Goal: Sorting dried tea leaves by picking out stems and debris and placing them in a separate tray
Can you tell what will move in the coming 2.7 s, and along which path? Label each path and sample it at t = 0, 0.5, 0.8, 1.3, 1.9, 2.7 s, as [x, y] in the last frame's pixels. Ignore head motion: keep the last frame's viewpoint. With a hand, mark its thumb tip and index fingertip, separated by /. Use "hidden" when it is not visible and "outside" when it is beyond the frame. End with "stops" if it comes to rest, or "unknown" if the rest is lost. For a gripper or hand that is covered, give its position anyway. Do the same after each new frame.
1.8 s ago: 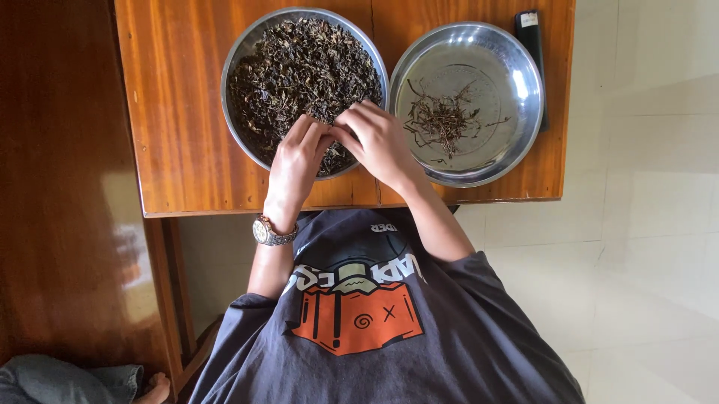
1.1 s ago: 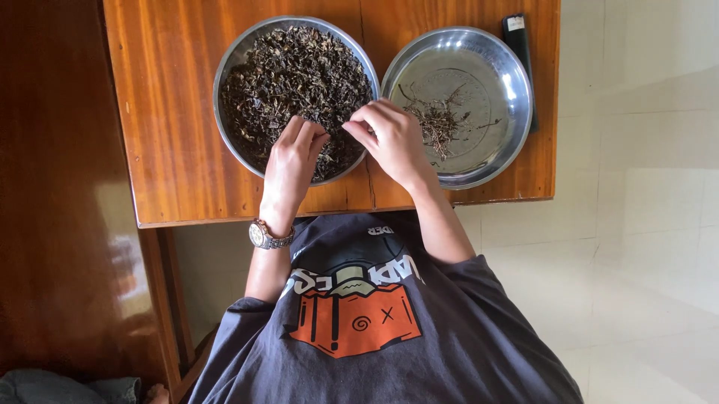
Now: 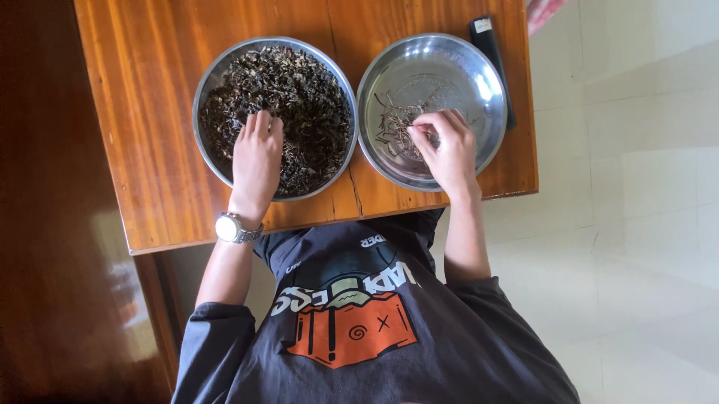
left hand: [273, 140]/[276, 134] [283, 136]/[278, 127] [290, 150]/[278, 136] [283, 149]/[278, 143] [287, 153]/[274, 150] [284, 147]/[277, 146]
right hand: [411, 124]/[414, 125] [396, 126]/[397, 125] [388, 131]/[390, 129] [351, 132]/[353, 126] [303, 136]/[300, 127] [300, 132]/[301, 129]

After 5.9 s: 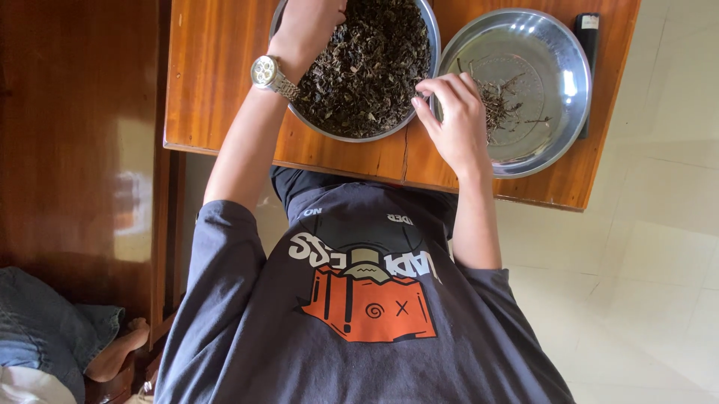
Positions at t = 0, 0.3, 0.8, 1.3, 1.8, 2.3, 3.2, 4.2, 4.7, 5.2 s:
thin brown tea stem: hidden hidden hidden [366, 90] [371, 90] [375, 96] [387, 94] [462, 98] hidden hidden
right hand: [414, 98]/[420, 88] [413, 96]/[418, 86] [378, 77]/[382, 64] [386, 86]/[389, 81] [375, 93]/[377, 87] [377, 96]/[377, 95] [390, 96]/[394, 97] [466, 96]/[466, 96] [397, 96]/[398, 92] [372, 89]/[376, 92]

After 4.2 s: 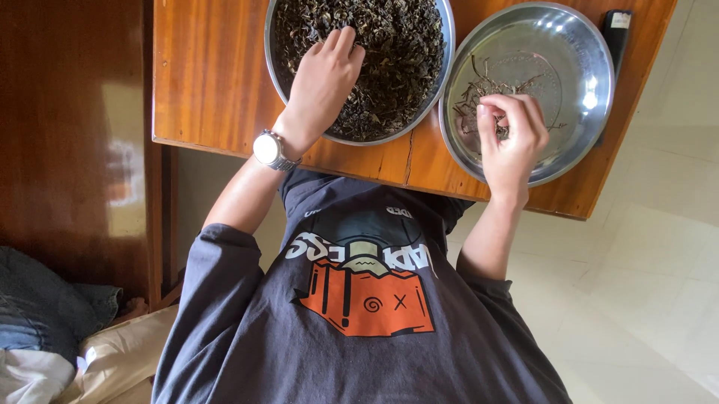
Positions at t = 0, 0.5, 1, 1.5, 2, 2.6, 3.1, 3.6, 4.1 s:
thin brown tea stem: hidden hidden [378, 84] [377, 83] [377, 81] [398, 84] [508, 114] hidden hidden
dried tea leaf with stem: hidden hidden hidden hidden hidden [379, 94] [367, 99] [416, 128] hidden
left hand: [336, 65]/[348, 62] [366, 76]/[359, 82] [372, 96]/[375, 91] [370, 90]/[371, 86] [372, 92]/[372, 86] [377, 95]/[374, 93] [368, 104]/[368, 94] [413, 128]/[415, 128] [338, 69]/[345, 67]
right hand: [485, 101]/[485, 101] [409, 98]/[411, 95] [381, 86]/[386, 89] [380, 84]/[381, 87] [384, 83]/[381, 84] [405, 86]/[403, 86] [507, 114]/[510, 114] [416, 127]/[421, 129] [499, 113]/[500, 109]

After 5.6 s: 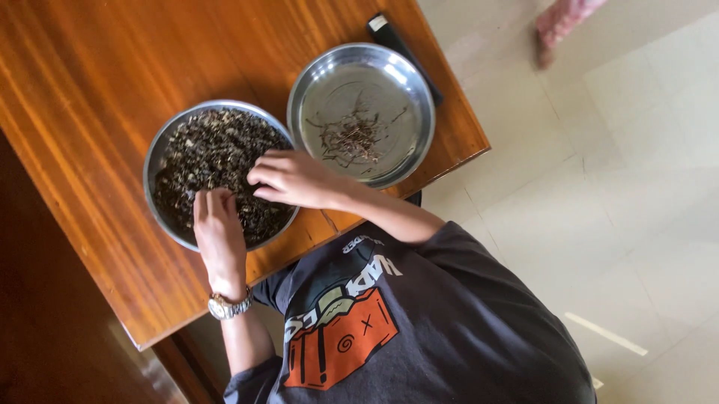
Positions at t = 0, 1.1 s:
right hand: [255, 189]/[253, 181] [239, 196]/[231, 195]

